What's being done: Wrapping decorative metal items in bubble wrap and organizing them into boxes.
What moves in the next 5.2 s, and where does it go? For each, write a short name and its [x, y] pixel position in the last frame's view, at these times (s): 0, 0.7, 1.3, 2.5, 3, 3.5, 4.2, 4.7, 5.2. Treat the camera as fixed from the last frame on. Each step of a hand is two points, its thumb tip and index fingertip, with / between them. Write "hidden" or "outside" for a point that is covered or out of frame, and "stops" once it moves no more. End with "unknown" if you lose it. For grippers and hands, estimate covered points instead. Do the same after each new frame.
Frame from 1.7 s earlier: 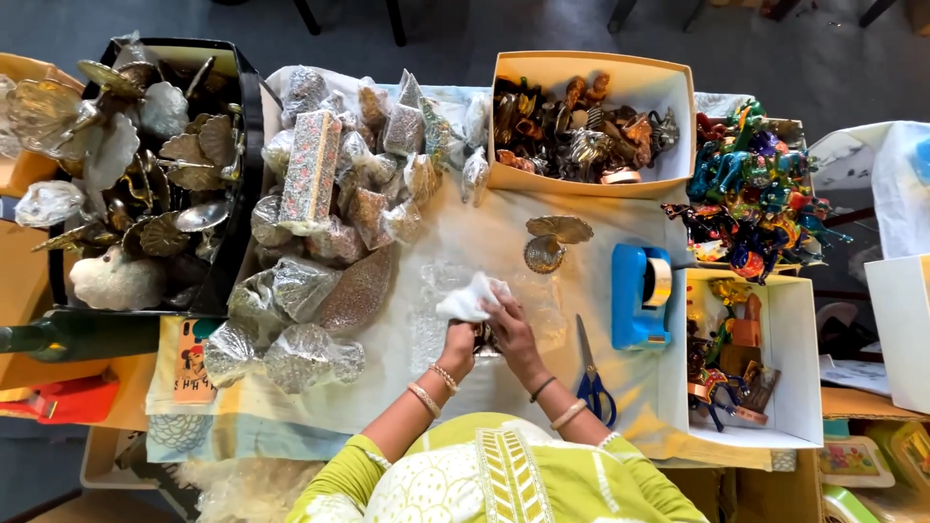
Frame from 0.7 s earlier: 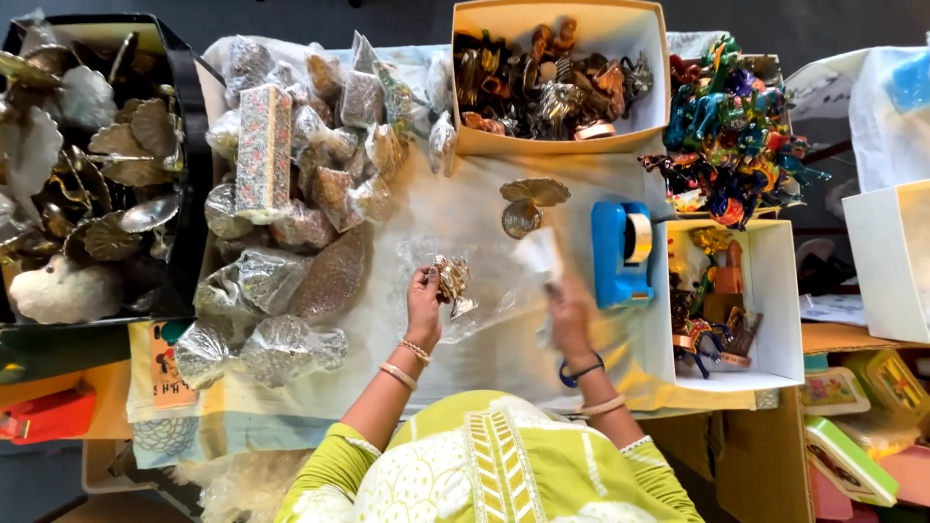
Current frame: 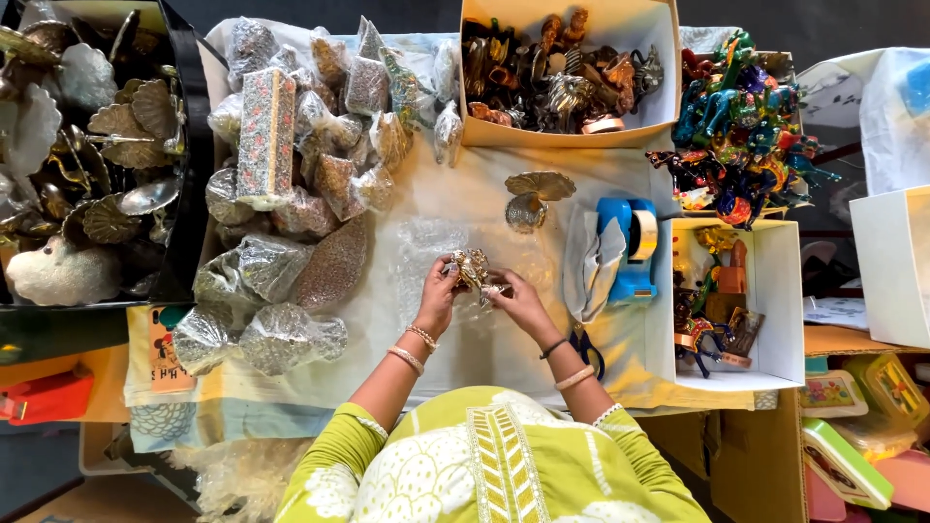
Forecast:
small silver metal figurine: [472, 272] [473, 263] [456, 276] [456, 283] [461, 276] [456, 277] [470, 269] [455, 278] [453, 280]
clear bubble wrap sheet: [465, 272] [465, 272] [465, 272] [444, 282] [442, 282] [449, 285] [465, 287] [441, 298] [446, 294]
left hand: [457, 266]/[459, 258] [454, 294]/[447, 268] [450, 298]/[438, 271] [456, 295]/[448, 265] [453, 295]/[464, 280] [437, 256]/[414, 224] [467, 275]/[461, 271] [479, 326]/[483, 303] [436, 327]/[441, 303]
right hand: [487, 290]/[490, 270] [483, 297]/[484, 262] [475, 314]/[465, 283] [474, 311]/[464, 298] [476, 316]/[470, 301] [475, 299]/[460, 285] [476, 295]/[463, 282] [473, 296]/[459, 275] [474, 302]/[468, 293]

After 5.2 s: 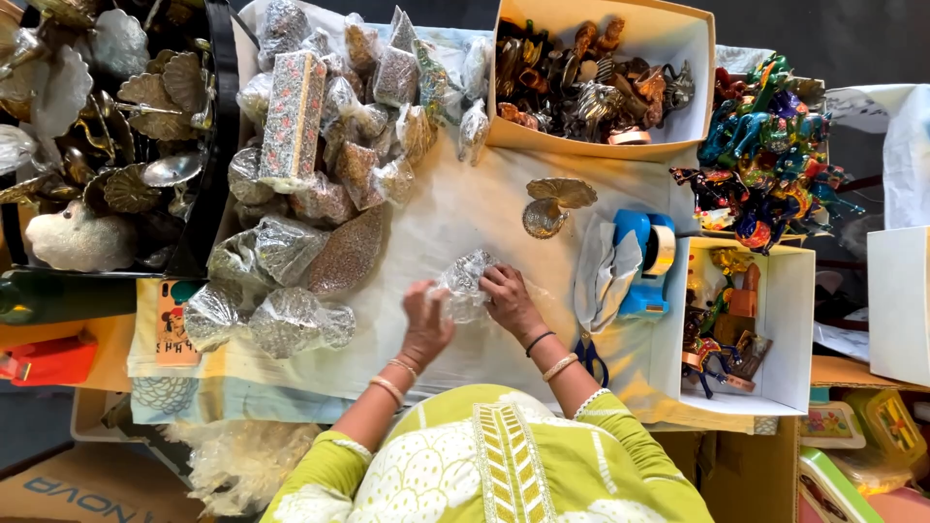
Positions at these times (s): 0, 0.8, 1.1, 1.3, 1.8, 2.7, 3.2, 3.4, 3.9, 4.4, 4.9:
clear bubble wrap sheet: [462, 286] [475, 271] [481, 273] [483, 271] [494, 278] [500, 279] [494, 280] [497, 281] [496, 274] stops
left hand: [447, 319]/[455, 295] [490, 292]/[494, 279] [508, 308]/[500, 277] [497, 300]/[495, 270] [489, 296]/[496, 276] [501, 295]/[505, 274] [490, 299]/[493, 267] [490, 288]/[496, 277] [492, 285]/[494, 277] [494, 297]/[492, 280] [493, 288]/[492, 266]
right hand: [488, 297]/[482, 287] [493, 293]/[490, 268] [497, 303]/[495, 264] [493, 289]/[498, 266] [501, 279]/[504, 264] [509, 274]/[515, 272] [501, 275]/[501, 258] [517, 268]/[515, 249] [508, 312]/[498, 303] [499, 280]/[506, 260] [496, 277]/[501, 270]

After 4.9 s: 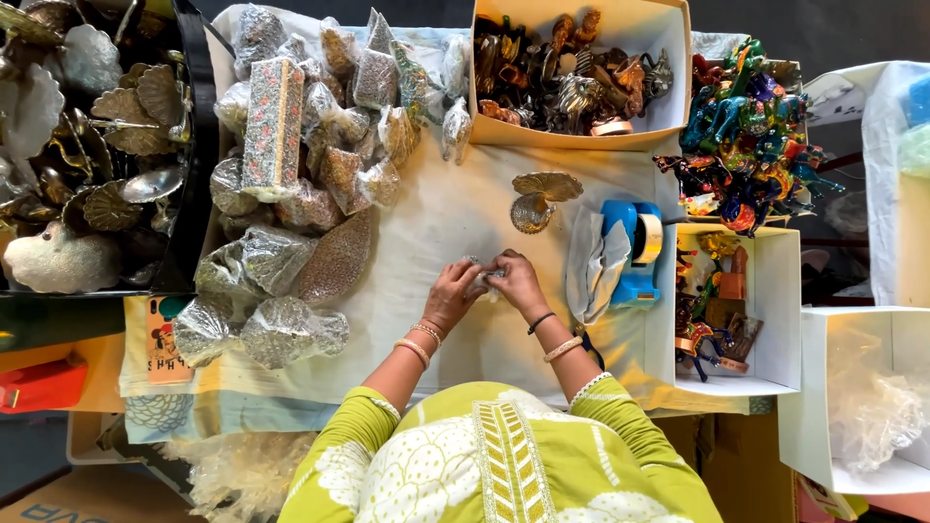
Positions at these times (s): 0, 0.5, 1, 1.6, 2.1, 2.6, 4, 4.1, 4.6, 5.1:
left hand: [483, 289]/[481, 268] [483, 286]/[478, 279] [466, 285]/[468, 270] [472, 297]/[483, 274] [477, 302]/[485, 276] [467, 302]/[487, 280] [458, 303]/[480, 281] stops
right hand: [486, 278]/[491, 271] [487, 280]/[493, 271] [487, 271]/[493, 266] [491, 259]/[491, 263] [577, 269]/[569, 271] [636, 293]/[632, 288] [637, 282]/[645, 282] [642, 277]/[647, 278] [645, 300]/[652, 303] [637, 302]/[636, 302]

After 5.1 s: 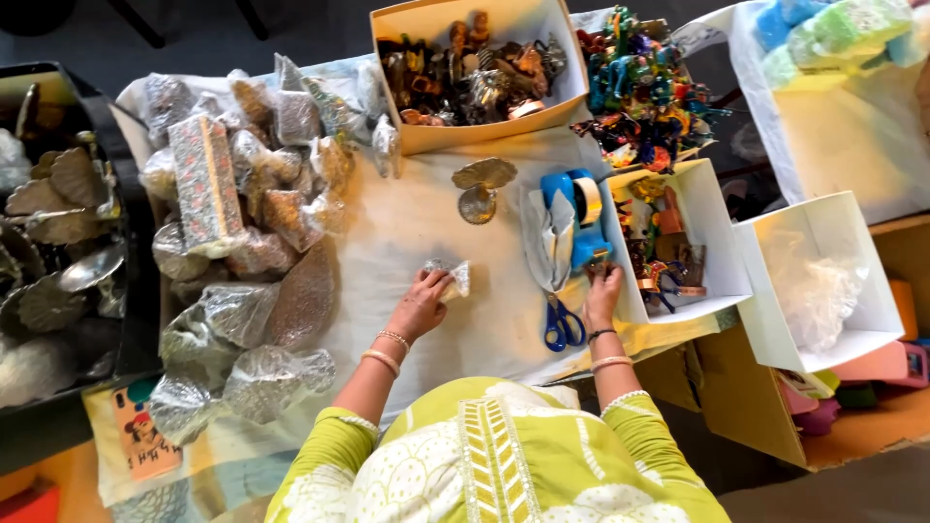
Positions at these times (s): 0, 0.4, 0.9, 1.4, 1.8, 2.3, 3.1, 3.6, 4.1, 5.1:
left hand: [437, 304]/[452, 277] [444, 302]/[453, 278] [446, 303]/[453, 281] [445, 303]/[452, 279] [442, 303]/[451, 282] [442, 303]/[452, 279] [441, 303]/[447, 280] [426, 282]/[426, 271] [432, 273]/[431, 266] [446, 294]/[445, 275]
right hand: [602, 261]/[602, 262] [591, 282]/[593, 283] [455, 281]/[455, 275] [457, 266]/[455, 265] [457, 266]/[455, 252] [466, 260]/[465, 259] [456, 279]/[459, 271] [457, 276]/[457, 268] [457, 276]/[456, 268] [551, 243]/[553, 239]

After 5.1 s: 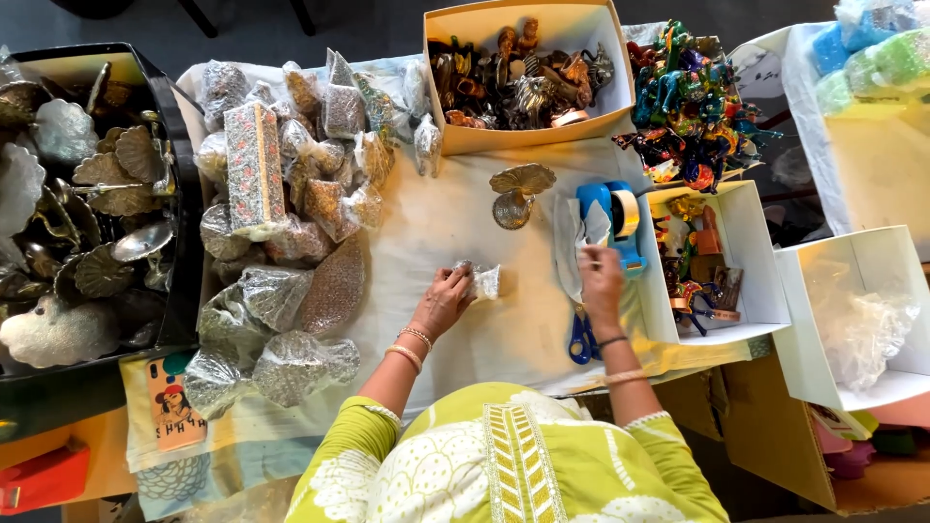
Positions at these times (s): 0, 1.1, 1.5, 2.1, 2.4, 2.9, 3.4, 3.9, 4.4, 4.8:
right hand: [581, 255]/[583, 251] [481, 263]/[484, 260] [477, 276]/[482, 272] [490, 284]/[493, 266] [622, 252]/[627, 246] [631, 257]/[633, 255] [632, 267]/[646, 262] [599, 301]/[600, 303] [470, 274]/[471, 270] [468, 274]/[473, 270]

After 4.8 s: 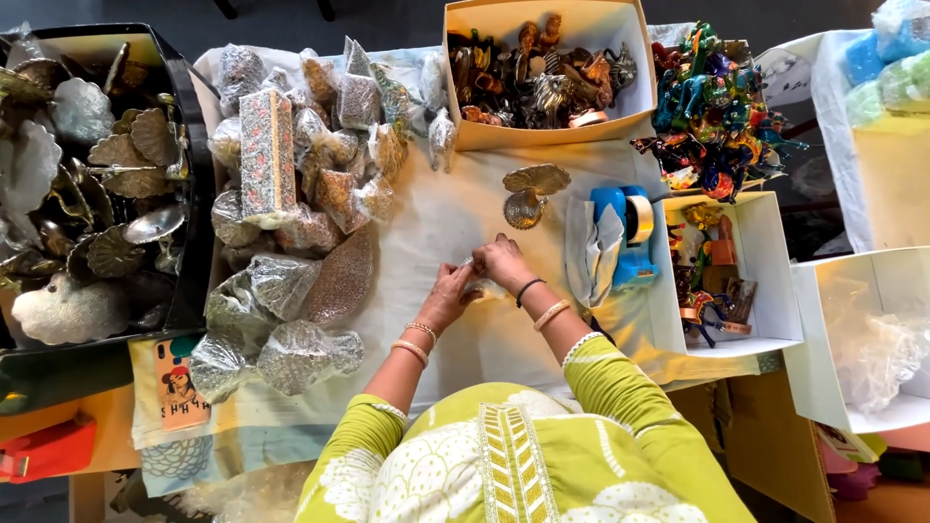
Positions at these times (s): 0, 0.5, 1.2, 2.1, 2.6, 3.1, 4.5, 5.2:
clear bubble wrap sheet: [478, 278] [480, 279] [478, 281] [481, 279] [495, 260] [483, 259] [349, 265] [346, 266]
left hand: [479, 295]/[476, 265] [478, 298]/[478, 260] [478, 299]/[477, 261] [456, 273]/[458, 259] [448, 253]/[459, 239] [476, 269]/[472, 237] [359, 270]/[330, 264] [374, 278]/[331, 286]
right hand: [477, 272]/[481, 268] [486, 266]/[486, 256] [482, 272]/[482, 265] [493, 302]/[493, 268] [514, 272]/[501, 262] [511, 261]/[488, 258] [501, 307]/[500, 282] [504, 306]/[503, 282]

